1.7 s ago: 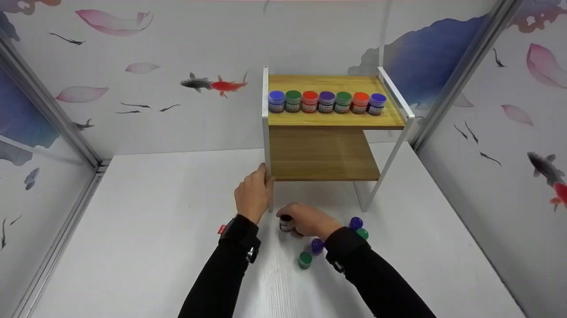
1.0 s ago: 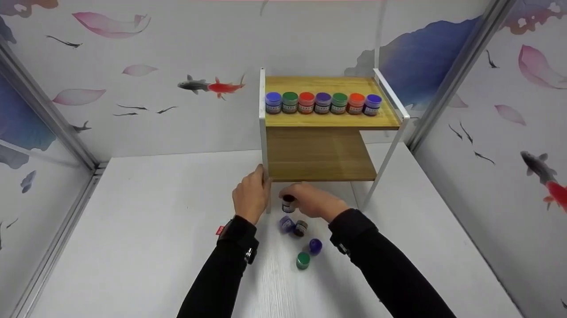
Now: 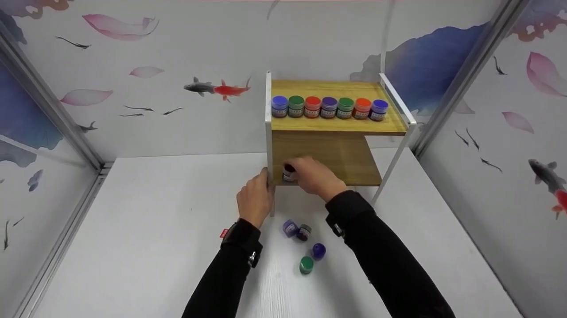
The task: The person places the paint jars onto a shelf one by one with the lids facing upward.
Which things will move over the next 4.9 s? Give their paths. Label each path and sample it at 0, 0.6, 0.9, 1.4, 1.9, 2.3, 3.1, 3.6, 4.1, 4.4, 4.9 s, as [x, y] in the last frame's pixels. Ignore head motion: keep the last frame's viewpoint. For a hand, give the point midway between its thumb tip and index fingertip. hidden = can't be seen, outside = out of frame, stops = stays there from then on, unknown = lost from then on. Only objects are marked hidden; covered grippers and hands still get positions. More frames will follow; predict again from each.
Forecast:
black-lidded paint jar: [290, 172] [281, 169] stops
right hand: [292, 174] [286, 170] [285, 167] [281, 167] [293, 163] [302, 177] [293, 220] [292, 223] [291, 224] [290, 226] [289, 232]

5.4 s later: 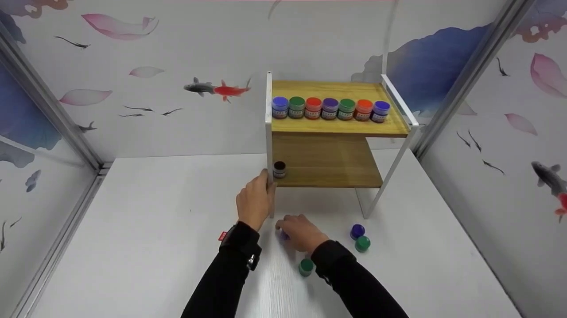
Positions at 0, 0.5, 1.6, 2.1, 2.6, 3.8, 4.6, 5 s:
purple paint jar: [284, 234] [283, 233] [286, 225] [292, 216] [299, 205] [302, 180] [295, 171] [294, 170]
right hand: [285, 236] [286, 237] [291, 224] [295, 216] [302, 206] [304, 179] [301, 171] [298, 169]

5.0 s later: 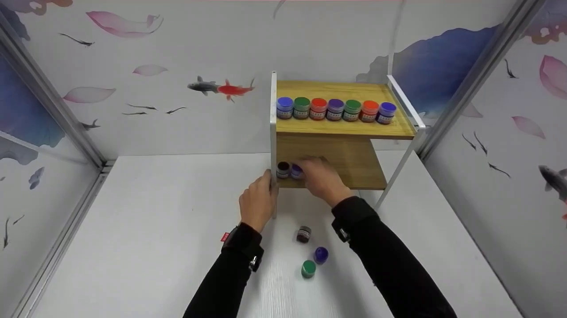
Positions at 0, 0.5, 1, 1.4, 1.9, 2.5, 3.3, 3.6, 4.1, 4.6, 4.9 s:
right hand: [301, 170] [300, 168] [302, 167] [307, 170] [308, 196] [306, 222] [309, 234] [309, 236] stops

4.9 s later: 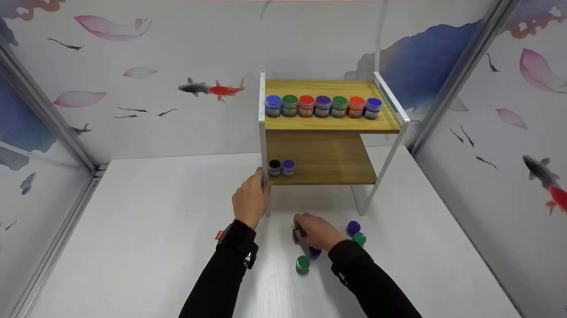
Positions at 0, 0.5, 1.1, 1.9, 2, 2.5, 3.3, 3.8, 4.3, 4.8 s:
black-lidded paint jar: [299, 234] [297, 232] [299, 231] [300, 225] [301, 224] [304, 212] [305, 201] [307, 196] [308, 179] [306, 170]
right hand: [302, 235] [300, 234] [301, 232] [303, 224] [303, 222] [306, 210] [308, 201] [309, 196] [309, 179] [309, 170]

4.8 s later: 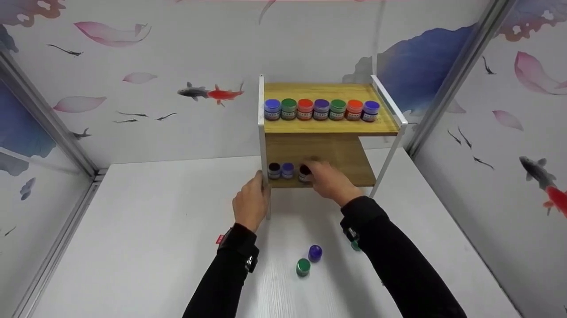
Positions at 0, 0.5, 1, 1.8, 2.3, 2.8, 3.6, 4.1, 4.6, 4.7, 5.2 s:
right hand: [308, 172] [304, 169] [303, 168] [309, 166] [313, 179] [307, 204] [298, 249] [299, 266] [303, 271] [304, 270] [300, 264]

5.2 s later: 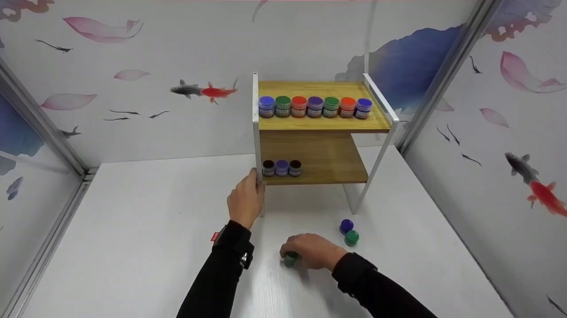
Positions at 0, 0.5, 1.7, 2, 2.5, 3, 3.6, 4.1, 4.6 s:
green paint jar: [291, 259] [290, 249] [289, 242] [290, 236] [295, 222] [304, 202] [312, 182] [315, 173] [312, 169]
right hand: [295, 260] [296, 248] [293, 242] [293, 236] [297, 221] [305, 202] [312, 184] [316, 173] [313, 167]

